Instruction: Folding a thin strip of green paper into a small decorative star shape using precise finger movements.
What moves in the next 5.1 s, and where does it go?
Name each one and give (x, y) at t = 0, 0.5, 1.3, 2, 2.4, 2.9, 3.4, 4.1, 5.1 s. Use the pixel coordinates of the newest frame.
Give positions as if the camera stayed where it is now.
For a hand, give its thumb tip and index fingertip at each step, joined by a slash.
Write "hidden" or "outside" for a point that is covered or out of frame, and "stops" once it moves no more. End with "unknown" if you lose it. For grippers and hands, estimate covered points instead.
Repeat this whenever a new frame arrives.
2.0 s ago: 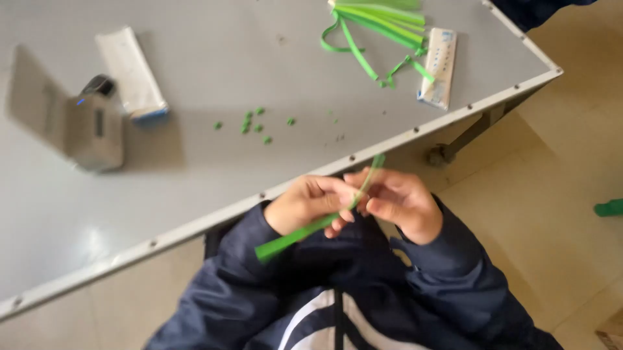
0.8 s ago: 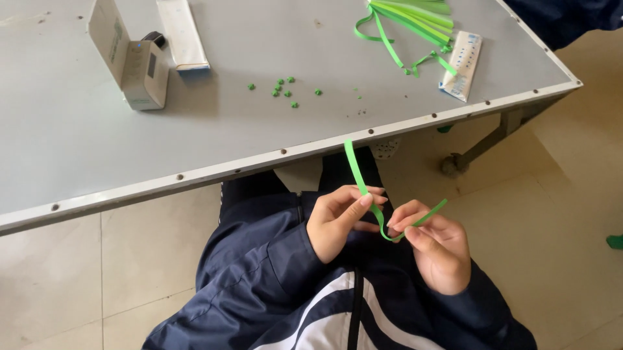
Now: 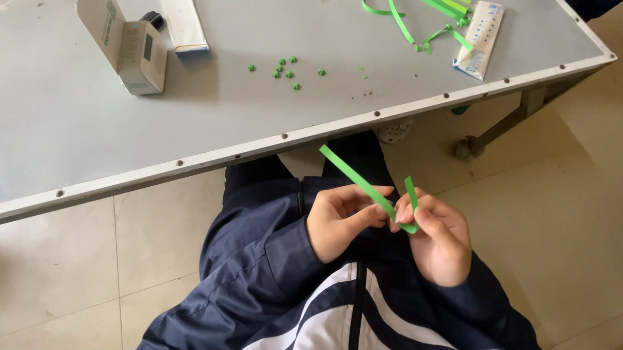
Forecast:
green paper strip: (387, 207) (387, 203) (332, 197) (342, 200) stops
left hand: (383, 210)/(390, 188) (391, 215)/(389, 209) (330, 214)/(327, 207) (334, 214)/(334, 210) (332, 211)/(333, 213) (335, 224)/(326, 200) (331, 222)/(331, 204) (342, 222)/(340, 210) (335, 229)/(332, 216)
right hand: (419, 214)/(406, 226) (412, 211)/(398, 219) (343, 215)/(341, 222) (346, 210)/(347, 219) (342, 212)/(342, 206) (345, 210)/(345, 203) (345, 209)/(347, 204) (346, 207)/(349, 203) (350, 206)/(347, 200)

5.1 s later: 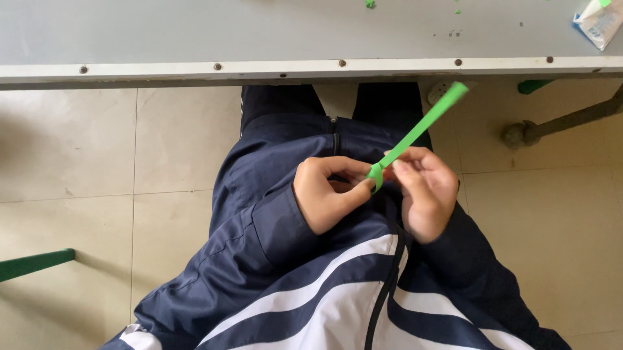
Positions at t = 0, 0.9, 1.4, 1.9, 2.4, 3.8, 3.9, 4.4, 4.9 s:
green paper strip: (387, 160) (380, 172) (385, 166) (381, 163) (381, 160) (383, 173) (380, 172) (383, 173) (385, 170)
left hand: (373, 185)/(372, 169) (368, 178)/(371, 158) (366, 186)/(373, 176) (377, 173)/(373, 169) (371, 169)/(369, 170) (378, 182)/(370, 179) (379, 183)/(371, 181) (379, 184)/(373, 177) (382, 176)/(378, 162)
right hand: (396, 164)/(392, 157) (386, 167)/(382, 167) (394, 159)/(389, 163) (389, 161)/(382, 164) (395, 156)/(385, 148) (384, 180)/(387, 167) (387, 175)/(386, 164) (388, 173)/(390, 167) (386, 170)/(393, 164)

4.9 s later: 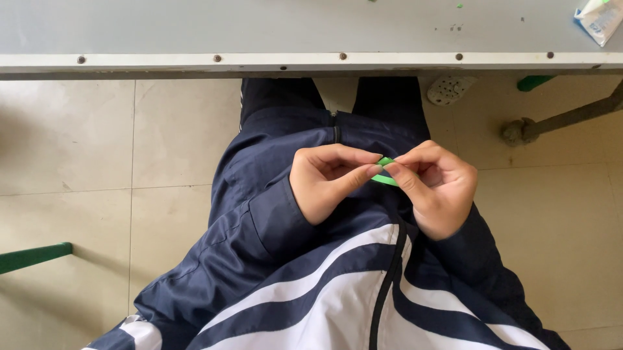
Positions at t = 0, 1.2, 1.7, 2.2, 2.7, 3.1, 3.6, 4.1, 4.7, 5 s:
green paper strip: (386, 163) (385, 161) (385, 161) (380, 160) (376, 161) (374, 161) (371, 169) (382, 172) (375, 166) (376, 166)
left hand: (382, 169)/(378, 155) (378, 168)/(377, 153) (380, 168)/(378, 160) (372, 161)/(370, 153) (369, 162)/(368, 153) (368, 162)/(368, 147) (370, 161)/(369, 145) (374, 169)/(371, 146) (367, 165)/(365, 154) (365, 167)/(364, 156)
right hand: (386, 164)/(394, 158) (383, 164)/(389, 157) (384, 163)/(389, 155) (387, 161)/(384, 151) (385, 163)/(380, 153) (382, 161)/(378, 153) (375, 171)/(373, 157) (373, 174)/(368, 158) (386, 160)/(385, 156) (387, 158)/(388, 150)

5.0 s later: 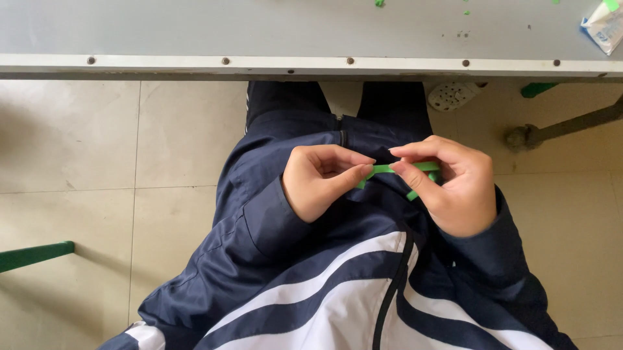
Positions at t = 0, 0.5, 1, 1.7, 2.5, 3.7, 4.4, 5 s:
green paper strip: (382, 169) (377, 176) (370, 144) (375, 92) (375, 93) (384, 106) (375, 103) (379, 110)
left hand: (370, 170)/(369, 160) (375, 184)/(378, 173) (371, 156)/(369, 146) (382, 100)/(376, 99) (382, 104)/(376, 95) (394, 123)/(390, 104) (387, 115)/(383, 103) (391, 125)/(387, 109)
right hand: (392, 161)/(394, 154) (385, 154)/(389, 146) (372, 165)/(378, 155) (381, 119)/(385, 114) (386, 125)/(387, 112) (401, 119)/(399, 115) (389, 118)/(394, 114) (393, 119)/(399, 117)

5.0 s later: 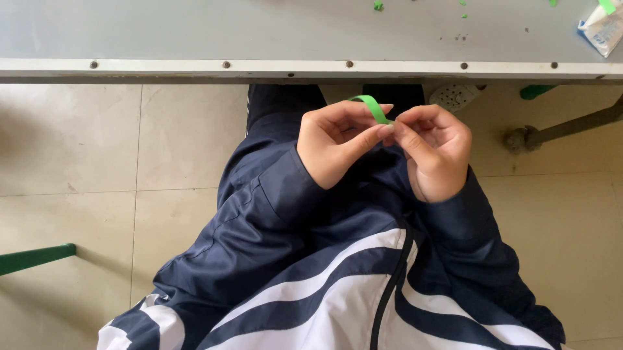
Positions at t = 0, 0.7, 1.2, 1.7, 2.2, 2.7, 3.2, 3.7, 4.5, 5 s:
green paper strip: (379, 114) (394, 129) (395, 133) (384, 142) (395, 128) (390, 127) (395, 129) (388, 139) (389, 132) (389, 128)
left hand: (390, 129)/(386, 113) (382, 149)/(368, 128) (383, 144)/(371, 127) (365, 126)/(369, 115) (386, 131)/(384, 118) (385, 135)/(374, 115) (388, 134)/(382, 115) (385, 130)/(383, 121) (392, 139)/(395, 120) (390, 131)/(393, 115)
right hand: (393, 122)/(399, 120) (385, 160)/(385, 152) (404, 148)/(393, 156) (590, 112)/(565, 107) (389, 136)/(394, 117) (392, 132)/(395, 134) (395, 134)/(399, 136) (393, 142)/(394, 142) (395, 133)/(397, 134) (392, 131)/(394, 126)

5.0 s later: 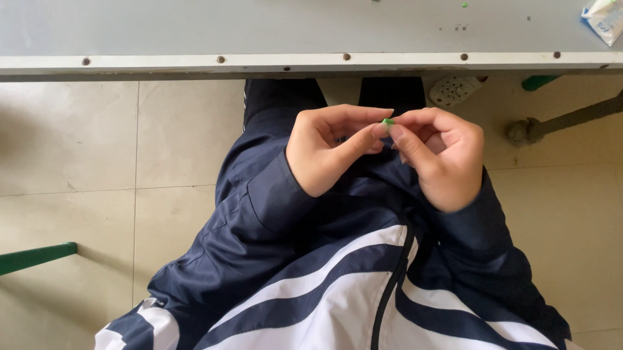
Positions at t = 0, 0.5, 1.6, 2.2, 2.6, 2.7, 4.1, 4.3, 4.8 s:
left hand: (388, 126)/(391, 109) (376, 112)/(377, 112) (395, 133)/(397, 115) (388, 127)/(389, 114) (378, 122)/(378, 113) (380, 123)/(382, 115) (381, 120)/(378, 114) (384, 122)/(386, 119) (385, 123)/(388, 113)
right hand: (391, 125)/(394, 120) (381, 126)/(384, 118) (398, 125)/(405, 126) (393, 129)/(396, 125) (393, 133)/(392, 128) (390, 132)/(393, 125) (389, 133)/(392, 127) (391, 133)/(396, 129) (387, 130)/(395, 124)

